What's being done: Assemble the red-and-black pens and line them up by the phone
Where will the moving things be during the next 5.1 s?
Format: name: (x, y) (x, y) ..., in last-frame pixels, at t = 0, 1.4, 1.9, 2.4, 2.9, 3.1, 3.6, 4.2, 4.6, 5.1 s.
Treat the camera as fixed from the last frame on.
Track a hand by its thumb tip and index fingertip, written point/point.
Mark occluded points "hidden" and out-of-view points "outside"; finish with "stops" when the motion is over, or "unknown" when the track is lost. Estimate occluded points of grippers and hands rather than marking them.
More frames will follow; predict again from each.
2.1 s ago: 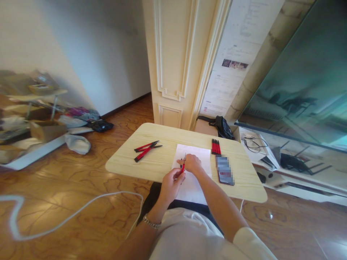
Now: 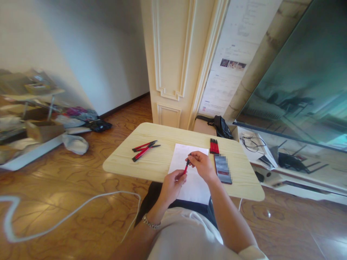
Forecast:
red-and-black pen: (185, 170) (187, 172) (188, 174) stops
left hand: (187, 175)/(188, 174) (189, 178)/(186, 179) (192, 178)/(189, 179) (193, 179)/(190, 178) (192, 179)/(189, 179) stops
right hand: (190, 157)/(189, 157) (189, 160)/(193, 166) (193, 159)/(191, 161) (195, 159)/(191, 161) (193, 160)/(191, 162) (192, 161)/(191, 163) (191, 161)/(190, 164) (193, 161)/(190, 162) (194, 160)/(190, 161) (193, 161)/(190, 165)

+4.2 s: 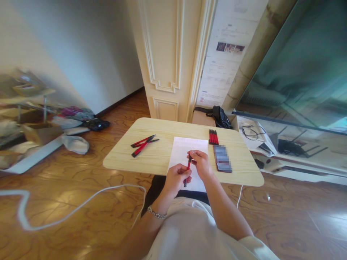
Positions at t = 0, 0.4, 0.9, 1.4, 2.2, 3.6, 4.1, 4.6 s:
red-and-black pen: (188, 167) (188, 166) (187, 168) (185, 156) (207, 157) (207, 149) (205, 151) (205, 151)
left hand: (192, 171)/(189, 172) (191, 170)/(189, 171) (191, 171)/(189, 173) (188, 161)/(189, 159) (186, 166)/(184, 161) (191, 163)/(195, 158) stops
right hand: (192, 152)/(189, 154) (193, 151)/(189, 153) (191, 152)/(189, 157) (195, 155)/(190, 157) (220, 144)/(212, 149) (215, 142)/(207, 146) (197, 151)/(198, 152) (199, 152)/(198, 153)

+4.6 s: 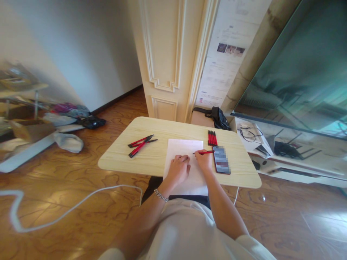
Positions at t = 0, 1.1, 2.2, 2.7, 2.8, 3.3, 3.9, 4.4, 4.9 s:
red-and-black pen: (204, 152) (206, 155) (199, 156) (197, 158) (204, 148) (220, 140) (219, 140) stops
left hand: (189, 165)/(192, 160) (189, 164)/(192, 159) (195, 163)/(194, 157) (193, 155)/(195, 154) (196, 158)/(196, 154) (191, 162)/(191, 159) (190, 162)/(190, 160) (186, 161)/(186, 159) (143, 151)/(143, 151)
right hand: (198, 153)/(197, 154) (216, 146)/(205, 150) (208, 151)/(207, 152) (202, 163)/(200, 161) (208, 153)/(207, 151) (220, 141)/(221, 141) (218, 140)/(219, 141) (217, 141)/(218, 141) (206, 149)/(205, 148)

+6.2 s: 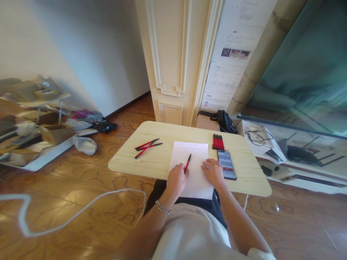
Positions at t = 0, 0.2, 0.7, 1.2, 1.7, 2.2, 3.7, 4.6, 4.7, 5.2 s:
red-and-black pen: (187, 166) (188, 165) (189, 166) (188, 167) (188, 167) (190, 168) (189, 177) (191, 178) stops
left hand: (188, 169)/(185, 170) (190, 169)/(185, 168) (193, 171)/(187, 171) (185, 171)/(183, 176) (184, 171)/(182, 176) (186, 166)/(188, 167) (194, 170)/(195, 173) (195, 174)/(195, 175) (195, 174)/(194, 174) (195, 173)/(197, 177)
right hand: (204, 165)/(203, 163) (204, 165)/(203, 163) (204, 165)/(203, 162) (193, 158)/(195, 159) (185, 155)/(193, 155) (191, 149)/(190, 156) (195, 157)/(191, 158) (196, 158)/(191, 159) stops

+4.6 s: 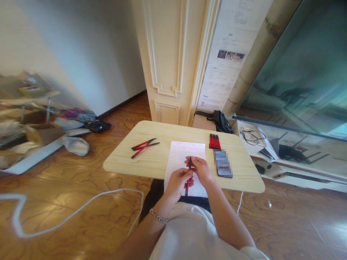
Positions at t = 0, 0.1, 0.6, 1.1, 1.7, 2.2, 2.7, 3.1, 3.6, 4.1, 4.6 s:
red-and-black pen: (188, 177) (188, 177) (189, 178) (188, 178) (188, 177) (188, 178) (187, 182) (185, 184) (183, 186) stops
black pen tip section: (190, 162) (189, 164) (190, 163) (190, 166) (190, 164) (190, 163) (192, 160) (192, 156) (188, 155) (184, 160) (183, 159)
thin pen refill: hidden hidden hidden hidden hidden hidden (190, 168) (190, 165) (188, 166) (183, 166) (185, 165)
left hand: (193, 173)/(193, 174) (193, 173)/(192, 174) (192, 172)/(194, 176) (193, 173)/(192, 174) (193, 173)/(192, 174) (191, 172)/(193, 176) (191, 172)/(194, 170) (190, 173)/(193, 171) (188, 174)/(191, 172) (184, 172)/(187, 170) (186, 172)/(188, 170)
right hand: (193, 158)/(188, 158) (191, 158)/(188, 159) (193, 159)/(188, 161) (190, 159)/(189, 161) (192, 158)/(189, 159) (193, 159)/(189, 161) (194, 155)/(190, 156) (193, 151)/(191, 153) (188, 149)/(188, 151) (182, 156)/(185, 157) (190, 157)/(187, 159)

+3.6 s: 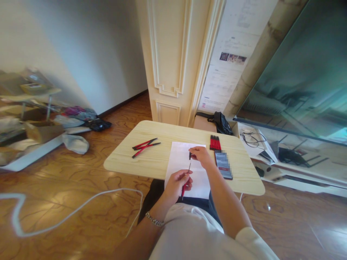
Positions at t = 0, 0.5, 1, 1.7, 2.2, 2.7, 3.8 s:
right hand: (190, 150)/(189, 152) (183, 156)/(186, 157) (192, 158)/(189, 160) (191, 158)/(192, 162) (189, 159)/(191, 161) (189, 168)/(188, 170) (190, 160)/(191, 161)

